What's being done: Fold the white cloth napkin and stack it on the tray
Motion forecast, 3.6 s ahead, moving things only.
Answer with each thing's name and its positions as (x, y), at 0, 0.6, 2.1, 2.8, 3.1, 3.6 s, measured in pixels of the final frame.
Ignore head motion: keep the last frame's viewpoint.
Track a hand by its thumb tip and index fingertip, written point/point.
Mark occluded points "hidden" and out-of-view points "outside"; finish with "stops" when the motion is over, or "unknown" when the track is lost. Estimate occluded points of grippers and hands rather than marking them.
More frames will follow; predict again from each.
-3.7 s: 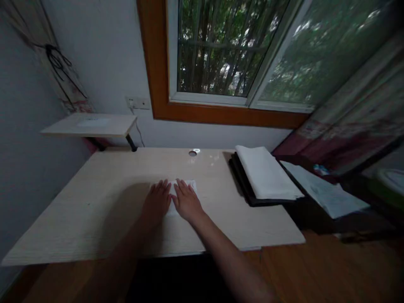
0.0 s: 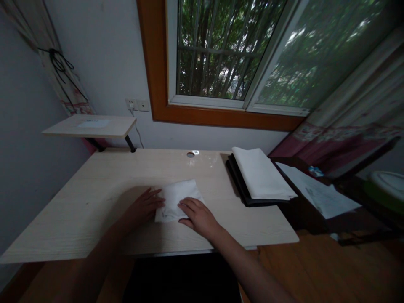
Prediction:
white cloth napkin: (177, 200) (172, 202) (191, 191) (192, 192) (192, 192) (189, 199)
left hand: (153, 209)/(163, 206) (148, 184)/(152, 179) (185, 203)/(187, 191) (179, 185)/(177, 175) (176, 185)/(174, 175) (177, 180)/(166, 174)
right hand: (181, 223)/(179, 205) (182, 201)/(181, 198) (195, 177)/(196, 168) (203, 180)/(206, 174) (206, 184)/(207, 177) (203, 189)/(202, 180)

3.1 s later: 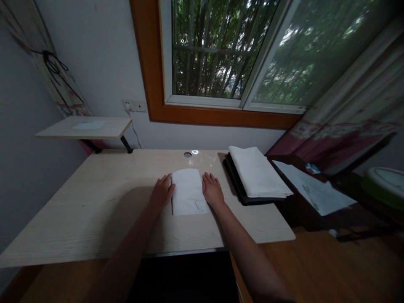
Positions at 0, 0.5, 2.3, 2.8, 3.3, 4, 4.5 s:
white cloth napkin: (189, 192) (186, 199) (253, 161) hidden hidden (252, 167) (252, 167)
left hand: (173, 185)/(171, 175) (174, 180)/(163, 174) (176, 184)/(176, 175) (176, 184)/(178, 177) (177, 186)/(178, 179) (162, 203)/(164, 182) (166, 213)/(169, 192)
right hand: (204, 183)/(204, 176) (201, 189)/(199, 179) (257, 151)/(257, 149) unknown

